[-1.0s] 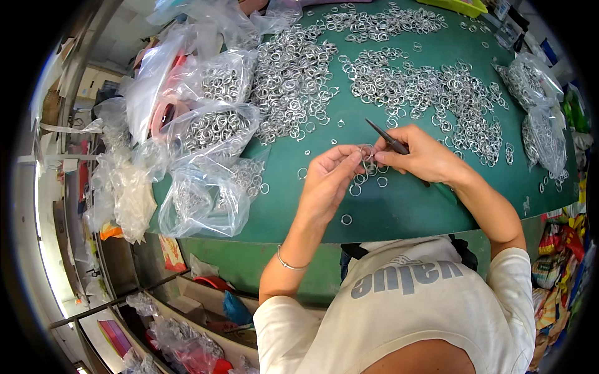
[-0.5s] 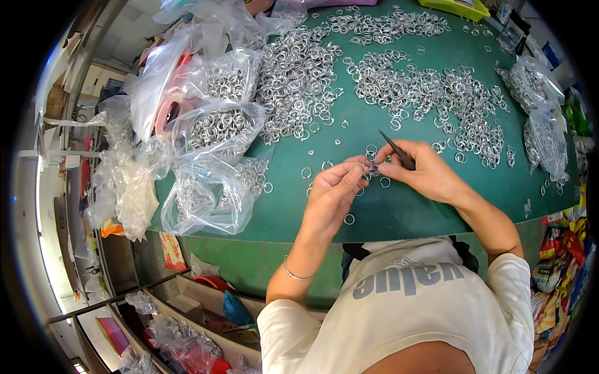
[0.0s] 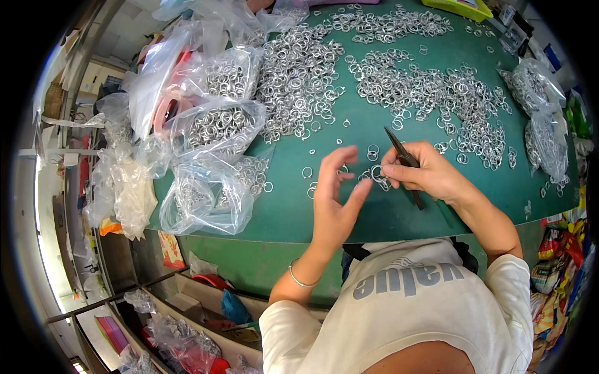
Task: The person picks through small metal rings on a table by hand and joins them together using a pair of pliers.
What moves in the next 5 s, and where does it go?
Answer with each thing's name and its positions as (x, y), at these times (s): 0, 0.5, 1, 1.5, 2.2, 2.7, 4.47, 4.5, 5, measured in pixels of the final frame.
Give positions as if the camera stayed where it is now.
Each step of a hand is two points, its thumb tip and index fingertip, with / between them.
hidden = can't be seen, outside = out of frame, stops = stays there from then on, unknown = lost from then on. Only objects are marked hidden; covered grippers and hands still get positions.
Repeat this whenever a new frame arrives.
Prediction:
needle-nose pliers: (407, 161) (398, 176) (392, 182) (397, 177) (398, 179) (407, 179) (419, 182) stops
linked silver rings: (377, 175) (368, 172) (383, 183) (384, 180) (387, 177) (379, 171) (387, 183) (387, 183) (374, 172)
left hand: (363, 176)/(354, 151) (353, 167)/(363, 167) (377, 182)/(380, 168) (387, 190)/(384, 169) (390, 190)/(385, 174) (372, 180)/(369, 164) (378, 177)/(383, 181) (378, 177)/(383, 183) (365, 174)/(365, 174)
right hand: (384, 168)/(387, 174) (389, 180)/(394, 172) (398, 182)/(394, 174) (401, 175)/(398, 164) (395, 165)/(402, 164) (396, 186)/(399, 181) (395, 185)/(395, 187) (395, 186)/(395, 188) (406, 194)/(403, 203)

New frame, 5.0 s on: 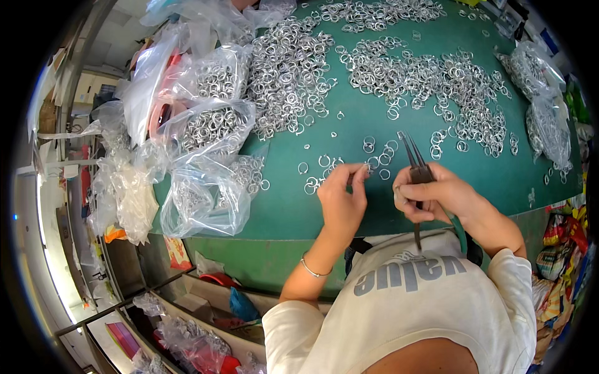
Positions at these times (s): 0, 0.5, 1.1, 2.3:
needle-nose pliers: (420, 175) (438, 147) (451, 151) (442, 155)
linked silver rings: (371, 165) (339, 173) stops
left hand: (361, 167)/(361, 167) (367, 169)/(364, 138) (394, 205)/(400, 167) (341, 199)/(333, 174)
right hand: (403, 188)/(401, 197) (430, 150)/(428, 147) (448, 155)/(447, 137) (443, 161)/(441, 146)

